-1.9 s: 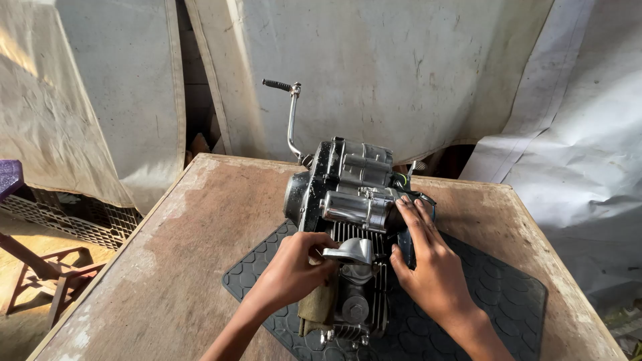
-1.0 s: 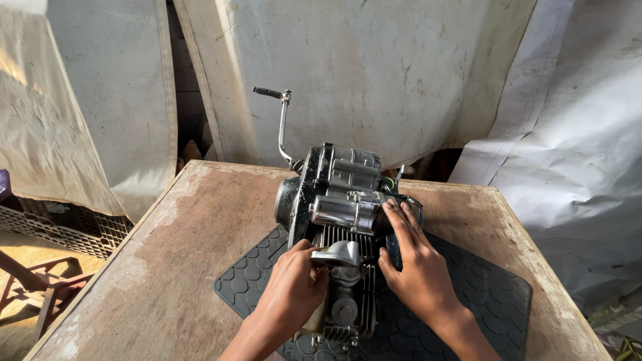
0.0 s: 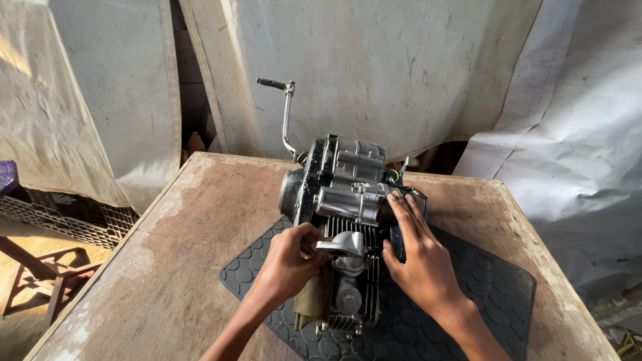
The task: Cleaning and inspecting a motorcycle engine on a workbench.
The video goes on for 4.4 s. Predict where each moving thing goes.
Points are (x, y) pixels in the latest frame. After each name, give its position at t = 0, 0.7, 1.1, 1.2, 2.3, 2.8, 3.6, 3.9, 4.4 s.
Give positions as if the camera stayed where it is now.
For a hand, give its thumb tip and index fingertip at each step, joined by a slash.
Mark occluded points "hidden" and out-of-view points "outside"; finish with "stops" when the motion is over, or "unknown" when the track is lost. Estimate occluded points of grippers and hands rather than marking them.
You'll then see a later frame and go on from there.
left hand: (324, 260)/(323, 245) (322, 263)/(329, 245) (325, 270)/(322, 262) (326, 272)/(324, 264) (329, 263)/(325, 249) (329, 263)/(329, 248) (328, 266)/(330, 256) (329, 273)/(324, 262) (324, 262)/(329, 246)

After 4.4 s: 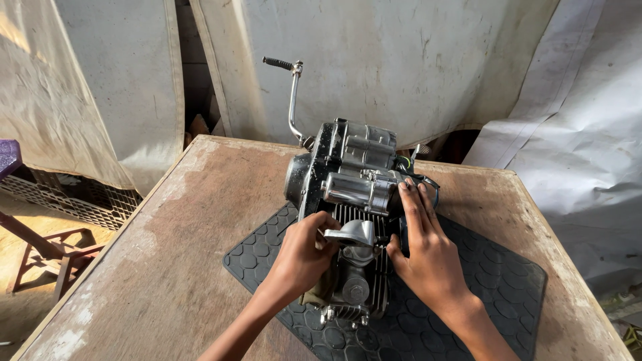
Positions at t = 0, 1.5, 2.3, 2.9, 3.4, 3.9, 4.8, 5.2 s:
olive green cleaning cloth: (321, 288) (322, 281) (322, 276) (323, 272) (324, 279) (322, 273) (317, 266) (314, 280)
left hand: (333, 250)/(338, 233) (333, 249)/(332, 227) (337, 250)/(328, 246) (333, 247)/(332, 238) (343, 251)/(337, 237) (338, 248)/(334, 233) (326, 242)/(334, 224) (321, 248)/(318, 245)

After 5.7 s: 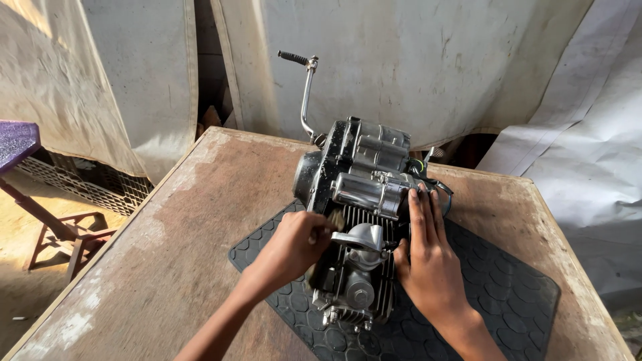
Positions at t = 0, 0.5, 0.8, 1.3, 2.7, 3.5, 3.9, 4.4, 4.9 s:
olive green cleaning cloth: (323, 265) (328, 269) (326, 267) (330, 270) hidden (338, 220) (338, 229) (338, 240) (338, 252)
left hand: (329, 239)/(339, 229) (328, 240)/(339, 226) (328, 244)/(340, 228) (329, 249)/(339, 230) (330, 270)/(356, 223) (331, 295)/(336, 259) (363, 283)/(367, 215) (372, 293)/(364, 215) (370, 273)/(360, 214)

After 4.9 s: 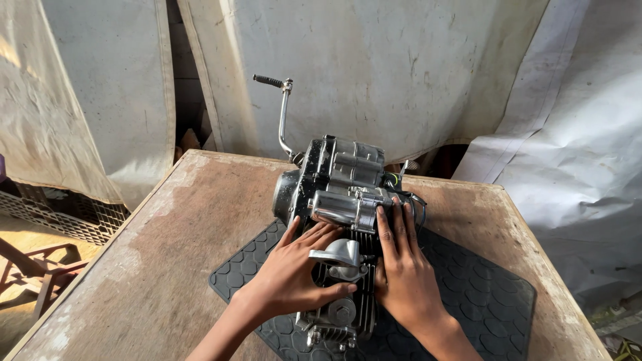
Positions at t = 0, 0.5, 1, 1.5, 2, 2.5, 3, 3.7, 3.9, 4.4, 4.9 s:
olive green cleaning cloth: (319, 271) (310, 236) (319, 237) (319, 236) (313, 270) (314, 271) (308, 274) (308, 265) (309, 269) (285, 301) (331, 326)
left hand: (351, 290)/(340, 230) (346, 292)/(328, 254) (330, 292)/(323, 276) (331, 300)/(296, 296) (328, 292)/(320, 227) (346, 292)/(321, 218) (334, 282)/(312, 225) (307, 282)/(324, 229) (299, 270)/(325, 232) (294, 259)/(317, 222) (303, 312)/(351, 247)
right hand: (387, 265)/(381, 209) (387, 267)/(381, 210) (387, 266)/(382, 209) (387, 264)/(382, 209) (386, 268)/(380, 211) (388, 269)/(381, 210) (385, 266)/(383, 209) (389, 266)/(385, 210) (388, 269)/(384, 209) (388, 259)/(381, 208) (392, 359)/(372, 271)

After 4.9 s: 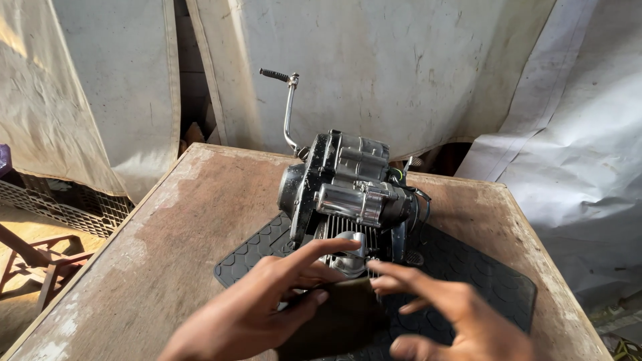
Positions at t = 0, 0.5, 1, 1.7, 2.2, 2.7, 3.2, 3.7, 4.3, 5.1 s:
olive green cleaning cloth: (339, 316) (381, 270) (382, 282) (396, 282) (378, 277) (382, 276) (377, 271) (373, 265) (378, 269) (388, 260)
left hand: (311, 303)/(359, 239) (334, 307)/(359, 222) (293, 253)/(259, 184) (306, 230)/(282, 188) (300, 246)/(290, 216) (299, 245)/(287, 226) (349, 271)/(347, 232) (346, 271)/(347, 235) (345, 270)/(347, 237) (345, 271)/(346, 241)
right hand: (398, 348)/(377, 264) (406, 261)/(400, 223) (407, 287)/(376, 248) (390, 255)/(388, 252) (350, 311)/(373, 244) (367, 291)/(378, 250) (350, 305)/(360, 236) (349, 288)/(368, 237) (378, 291)/(375, 261) (388, 249)/(375, 237)

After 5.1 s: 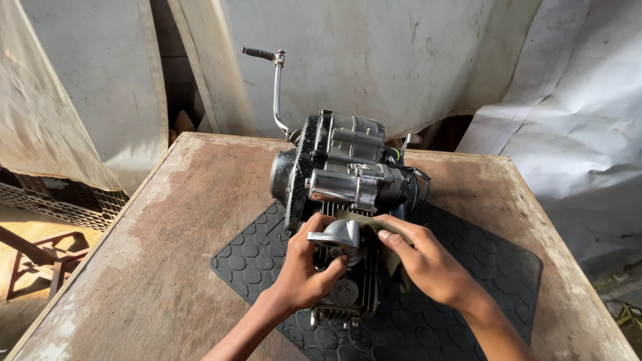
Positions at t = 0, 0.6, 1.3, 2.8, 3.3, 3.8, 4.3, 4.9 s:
olive green cleaning cloth: (387, 248) (386, 253) (379, 256) (352, 213) (371, 245) (377, 250) (388, 267) (367, 268)
left hand: (342, 262)/(341, 230) (341, 263)/(341, 231) (341, 263)/(342, 231) (350, 265)/(346, 234) (358, 254)/(347, 232) (356, 252)/(347, 228) (354, 253)/(344, 234) (342, 252)/(342, 229)
right hand: (387, 237)/(373, 223) (378, 241)/(367, 226) (370, 234)/(369, 245) (355, 262)/(353, 212) (376, 249)/(351, 210) (385, 243)/(349, 211) (394, 255)/(363, 224) (342, 299)/(353, 224)

